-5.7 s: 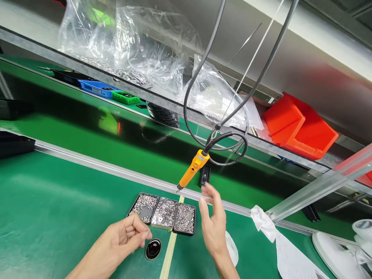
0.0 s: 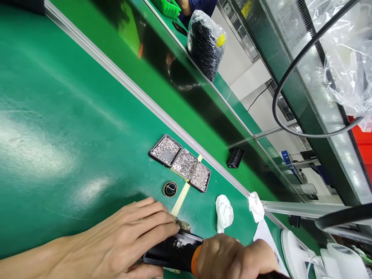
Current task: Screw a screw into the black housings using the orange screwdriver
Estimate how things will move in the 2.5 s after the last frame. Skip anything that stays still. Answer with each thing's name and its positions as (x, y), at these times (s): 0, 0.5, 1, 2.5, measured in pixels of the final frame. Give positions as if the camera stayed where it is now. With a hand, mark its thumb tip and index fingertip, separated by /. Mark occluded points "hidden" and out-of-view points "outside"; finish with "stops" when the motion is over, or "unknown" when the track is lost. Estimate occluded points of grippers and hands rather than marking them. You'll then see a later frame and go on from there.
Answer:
orange electric screwdriver: hidden outside hidden (239, 167)
black plastic housing: (170, 251) (167, 250) (175, 249) (183, 206)
white wiping cloth: (224, 212) (224, 212) (224, 212) (199, 217)
left hand: (155, 260)/(181, 227) (165, 262)/(181, 231) (156, 250)/(179, 234) (188, 195)/(185, 194)

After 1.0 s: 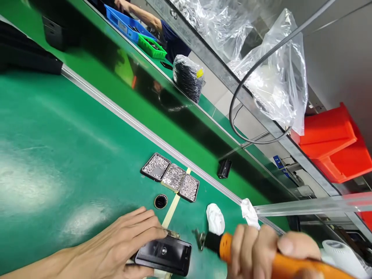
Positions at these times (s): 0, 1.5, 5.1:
orange electric screwdriver: (273, 260) (218, 149) (218, 149)
black plastic housing: (164, 253) (169, 213) (171, 203)
white wiping cloth: (215, 219) (183, 219) (172, 260)
left hand: (147, 259)/(167, 238) (172, 201)/(172, 203) (172, 196)/(176, 190)
right hand: (284, 250)/(256, 237) (172, 234)/(177, 212) (179, 264)/(167, 258)

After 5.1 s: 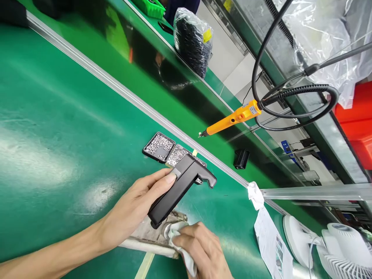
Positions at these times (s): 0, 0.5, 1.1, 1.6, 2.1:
black plastic housing: (177, 186) (175, 187) (175, 186) (166, 182) (160, 184)
white wiping cloth: (180, 242) (172, 237) (182, 249) (193, 213) (174, 192)
left hand: (179, 179)/(183, 173) (173, 178)/(169, 169) (172, 174)/(173, 173) (164, 172)/(166, 173) (161, 175)/(164, 173)
right hand: (187, 245)/(175, 238) (185, 240)/(170, 233) (187, 239)/(175, 243) (200, 197)/(198, 196) (172, 205)/(166, 191)

